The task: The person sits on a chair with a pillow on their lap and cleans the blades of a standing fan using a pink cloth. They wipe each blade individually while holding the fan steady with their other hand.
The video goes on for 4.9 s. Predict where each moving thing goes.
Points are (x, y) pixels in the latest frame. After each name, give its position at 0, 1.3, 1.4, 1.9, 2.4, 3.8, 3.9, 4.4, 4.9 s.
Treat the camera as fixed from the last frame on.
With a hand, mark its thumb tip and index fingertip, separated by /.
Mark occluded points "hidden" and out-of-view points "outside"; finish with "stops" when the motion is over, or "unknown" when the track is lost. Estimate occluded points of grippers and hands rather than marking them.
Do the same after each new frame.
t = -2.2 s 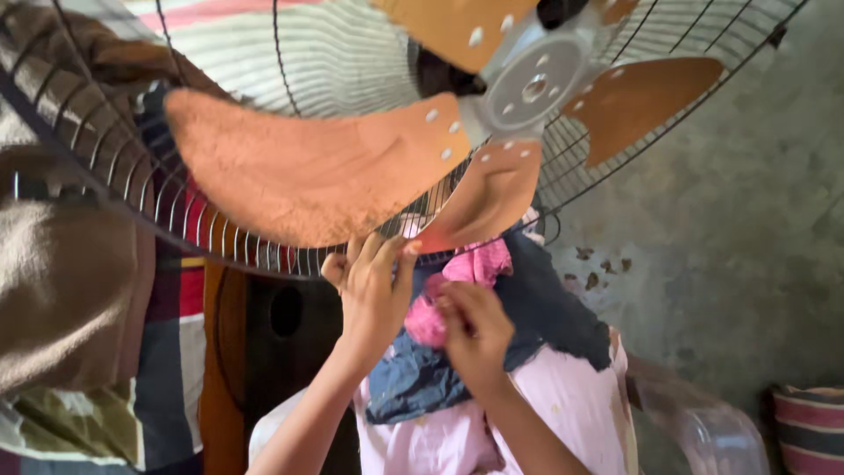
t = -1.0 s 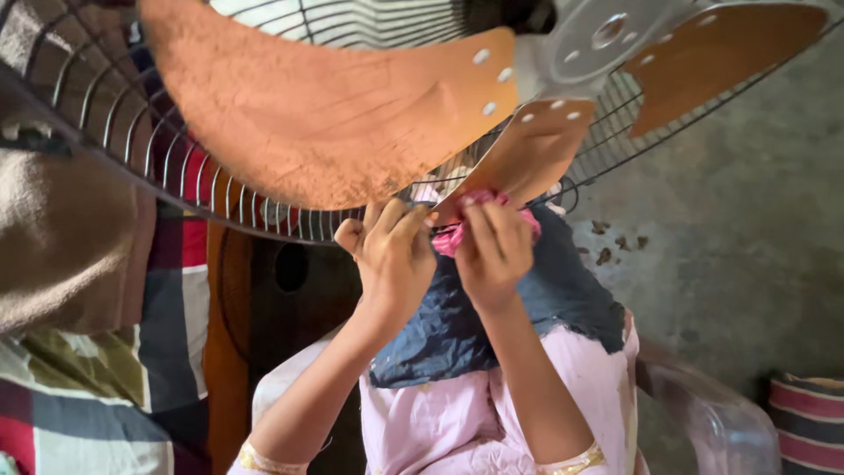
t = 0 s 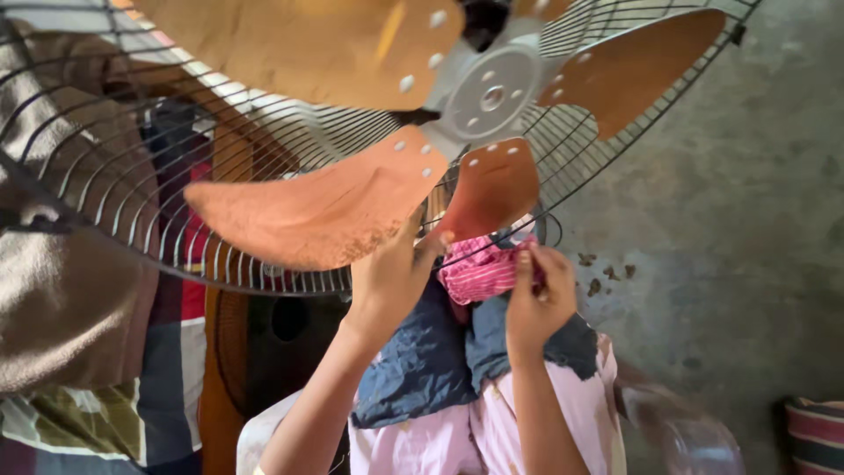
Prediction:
pink striped cloth: (483, 270) (513, 237) (524, 228) (521, 219) (520, 236) (570, 294) (568, 296) (556, 290) (515, 298)
orange fan blade rotor with silver hub: (492, 98) (488, 123) (489, 119) (481, 120) (477, 122) (547, 38) stops
left hand: (447, 241)/(419, 207) (542, 198)/(561, 122) (547, 200)/(561, 125) (558, 195)/(560, 126) (561, 173)/(554, 129) (419, 263)/(484, 229) (425, 279)/(488, 240) (484, 313)/(487, 311) (464, 313)/(454, 297)
right hand: (525, 253)/(531, 245) (534, 212)/(548, 185) (539, 202)/(556, 175) (552, 191)/(568, 165) (507, 236)/(510, 228) (619, 272)/(599, 257) (625, 275)/(599, 255) (602, 262)/(617, 240) (576, 257)/(595, 264)

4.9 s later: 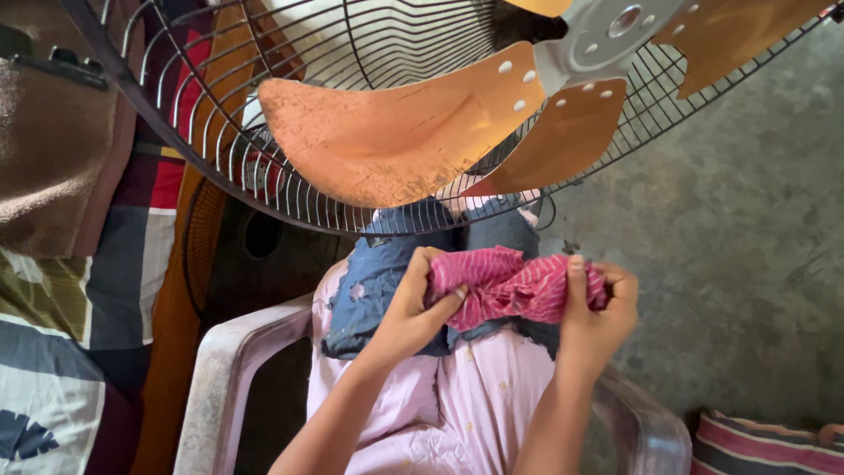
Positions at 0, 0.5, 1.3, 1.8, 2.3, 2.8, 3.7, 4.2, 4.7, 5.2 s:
pink striped cloth: (512, 286) (466, 303) (512, 253) (500, 251) (498, 242) (512, 242) (512, 241) (508, 244) (509, 241) (512, 236)
orange fan blade rotor with silver hub: (625, 20) (625, 20) (625, 20) (552, 91) (536, 98) (537, 111) (539, 108) (538, 106) (600, 65) (616, 54)
left hand: (462, 288)/(457, 270) (449, 272)/(443, 284) (452, 215)/(448, 194) (445, 204)/(446, 192) (439, 205)/(449, 191) (452, 201)/(456, 193) (457, 198)/(458, 193) (461, 198)/(460, 196) (467, 217)/(466, 217) (472, 208)/(472, 210)
right hand: (577, 264)/(591, 275) (505, 319)/(515, 273) (489, 231)/(506, 205) (462, 239)/(459, 211) (472, 231)/(473, 195) (470, 231)/(479, 194) (461, 241)/(482, 207) (452, 245)/(459, 219) (460, 235)/(484, 213) (478, 219)/(485, 225)

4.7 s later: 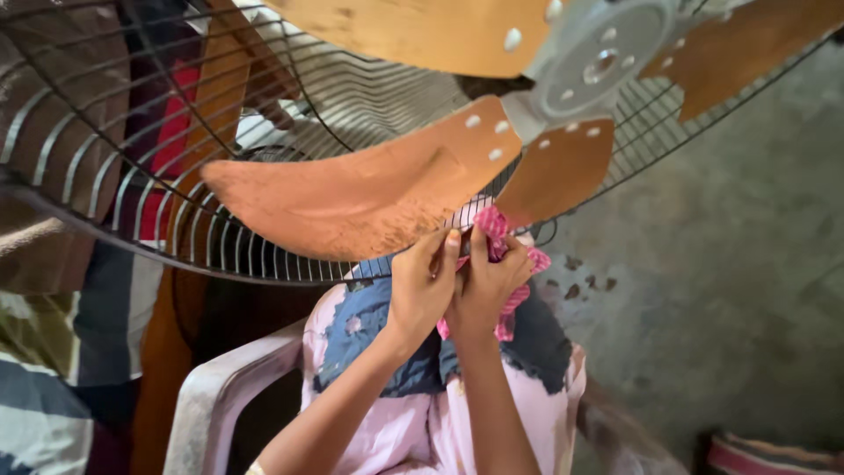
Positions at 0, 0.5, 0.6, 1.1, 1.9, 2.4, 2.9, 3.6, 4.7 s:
pink striped cloth: (505, 257) (509, 250) (513, 240) (509, 241) (493, 258) (478, 271) (479, 265) (517, 258) (485, 317)
orange fan blade rotor with silver hub: (600, 65) (615, 52) (616, 41) (619, 41) (613, 35) (613, 38) (591, 49) (610, 46) (628, 73)
left hand: (456, 237)/(456, 235) (461, 227)/(462, 229) (461, 224)/(463, 230) (454, 218)/(460, 236) (462, 232)/(464, 226) (454, 239)/(460, 224) (459, 230)/(460, 221) (460, 229)/(464, 221) (475, 311)/(469, 286)
right hand: (452, 252)/(477, 227) (471, 233)/(481, 238) (475, 233)/(492, 224) (466, 236)/(493, 205) (482, 241)/(484, 229) (488, 236)/(496, 228) (485, 230)/(487, 220) (484, 243)/(492, 235) (518, 298)/(522, 273)

